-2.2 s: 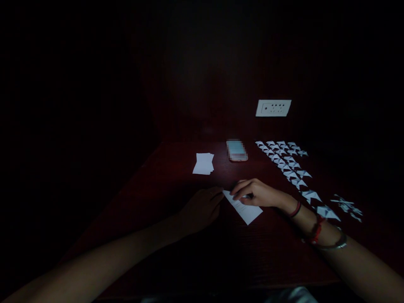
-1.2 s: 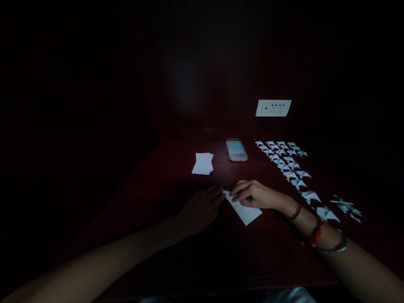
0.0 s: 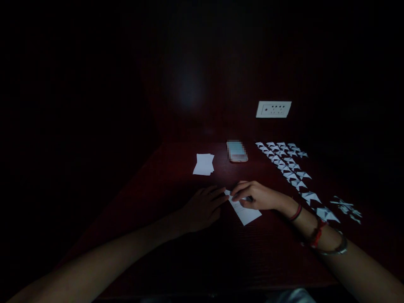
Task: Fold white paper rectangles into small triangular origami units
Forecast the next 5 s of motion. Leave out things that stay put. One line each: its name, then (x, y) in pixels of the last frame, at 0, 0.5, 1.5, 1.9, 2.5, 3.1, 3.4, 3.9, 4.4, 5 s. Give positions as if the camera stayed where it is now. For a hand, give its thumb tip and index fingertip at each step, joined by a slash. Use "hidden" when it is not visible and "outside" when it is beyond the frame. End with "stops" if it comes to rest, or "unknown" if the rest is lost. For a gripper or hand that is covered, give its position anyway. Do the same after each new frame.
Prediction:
white paper sheet being folded: (244, 210) (243, 209) (243, 209) (242, 208) (243, 209) (245, 210) (238, 210) (234, 196) (234, 199) (235, 201)
right hand: (242, 203)/(232, 203) (236, 197)/(226, 192) (241, 197)/(237, 200) (253, 201)/(253, 206) (246, 198)/(237, 198) (257, 202)/(250, 207) (251, 205)/(245, 209) (246, 201)/(242, 192) (240, 192)/(240, 187) (241, 193)/(236, 187)

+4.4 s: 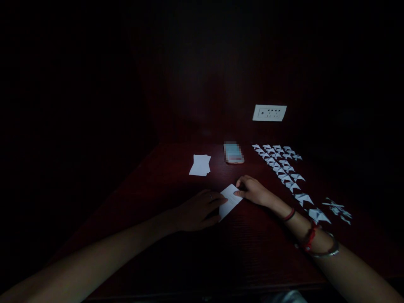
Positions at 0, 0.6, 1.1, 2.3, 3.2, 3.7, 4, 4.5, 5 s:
right hand: (236, 193)/(236, 187) (237, 193)/(232, 188) (235, 193)/(231, 182) (240, 203)/(231, 204) (242, 205)/(231, 206) (241, 203)/(231, 204) (240, 202)/(230, 202) (238, 202)/(229, 203) (242, 201)/(230, 203)

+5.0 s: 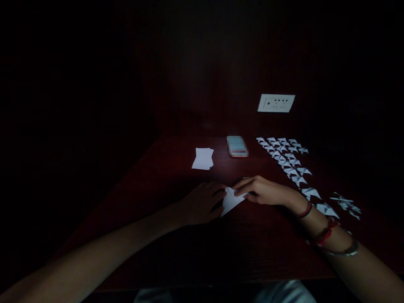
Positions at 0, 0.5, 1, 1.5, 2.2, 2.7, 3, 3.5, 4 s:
white paper sheet being folded: (231, 199) (232, 201) (232, 201) (236, 194) (234, 200) (238, 200) (239, 199) (241, 199) (240, 202)
left hand: (224, 209)/(229, 195) (224, 209)/(230, 196) (225, 209)/(231, 196) (225, 213)/(237, 198) (217, 210)/(233, 211) (226, 225)/(239, 216) (224, 214)/(236, 201) (217, 205)/(228, 197) (214, 202)/(223, 193)
right hand: (247, 196)/(235, 198) (248, 197)/(237, 201) (248, 197)/(237, 201) (242, 182)/(239, 182) (241, 184)/(238, 182) (239, 185)/(235, 172) (239, 187)/(235, 184) (239, 190)/(231, 188) (242, 198)/(233, 200)

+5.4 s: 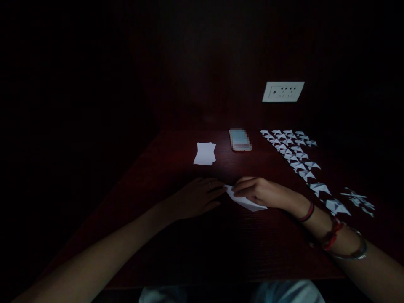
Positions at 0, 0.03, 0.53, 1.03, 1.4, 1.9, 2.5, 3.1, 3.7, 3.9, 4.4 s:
white paper sheet being folded: (245, 200) (245, 200) (245, 201) (245, 199) (245, 199) (242, 194) (241, 184) (230, 191) stops
left hand: (220, 204)/(229, 191) (220, 204)/(228, 191) (221, 203)/(229, 191) (218, 201)/(229, 191) (218, 201)/(228, 191) (219, 201)/(227, 190) (228, 216)/(233, 200) (221, 202)/(230, 193) stops
right hand: (245, 196)/(234, 202) (245, 196)/(234, 201) (244, 198)/(234, 202) (249, 188)/(234, 192) (250, 189)/(238, 195) (261, 186)/(255, 193) (245, 180)/(244, 164) (241, 192)/(232, 194) (245, 194)/(237, 197) stops

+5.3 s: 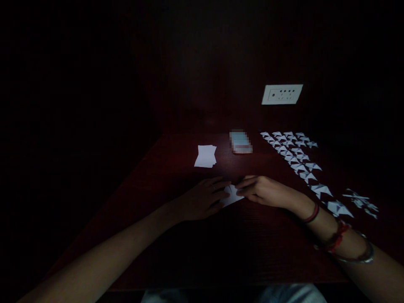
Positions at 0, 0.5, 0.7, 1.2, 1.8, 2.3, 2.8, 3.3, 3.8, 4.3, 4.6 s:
white paper sheet being folded: (232, 194) (232, 194) (233, 194) (235, 191) (231, 195) (233, 195) (235, 195) (236, 194) (235, 194) (234, 193) (239, 208)
left hand: (223, 205)/(231, 195) (222, 205)/(230, 195) (222, 206)/(229, 196) (222, 206)/(229, 196) (224, 205)/(232, 195) (222, 206)/(230, 197) (222, 206)/(231, 198) (223, 206)/(230, 198) (222, 206)/(230, 197) (223, 207)/(229, 197) (232, 220)/(239, 210)
right hand: (246, 197)/(237, 199) (244, 195)/(235, 197) (244, 187)/(235, 187) (244, 182)/(240, 182) (244, 197)/(236, 200) (255, 190)/(244, 193) (249, 193)/(243, 196) (254, 187)/(235, 188) (266, 189)/(247, 193) (264, 184)/(254, 186) (244, 193)/(244, 191)

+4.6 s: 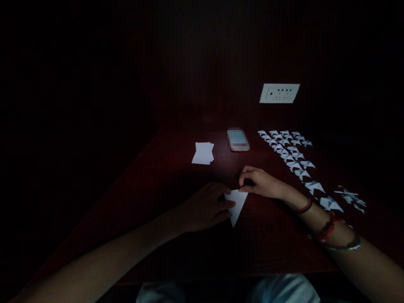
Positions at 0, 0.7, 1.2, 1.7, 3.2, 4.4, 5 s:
white paper sheet being folded: (236, 204) (237, 203) (227, 200) (225, 197) (228, 179) (233, 194) (227, 197)
left hand: (229, 215)/(236, 206) (229, 211)/(237, 201) (223, 188)/(226, 190) (218, 188)/(221, 191) (213, 182)/(214, 186) (232, 225)/(235, 203) (215, 203)/(224, 200)
right hand: (241, 190)/(241, 187) (242, 189)/(240, 189) (236, 188)/(233, 190) (247, 186)/(247, 189) (236, 184)/(237, 180) (234, 189)/(232, 185) (236, 192)/(228, 194)

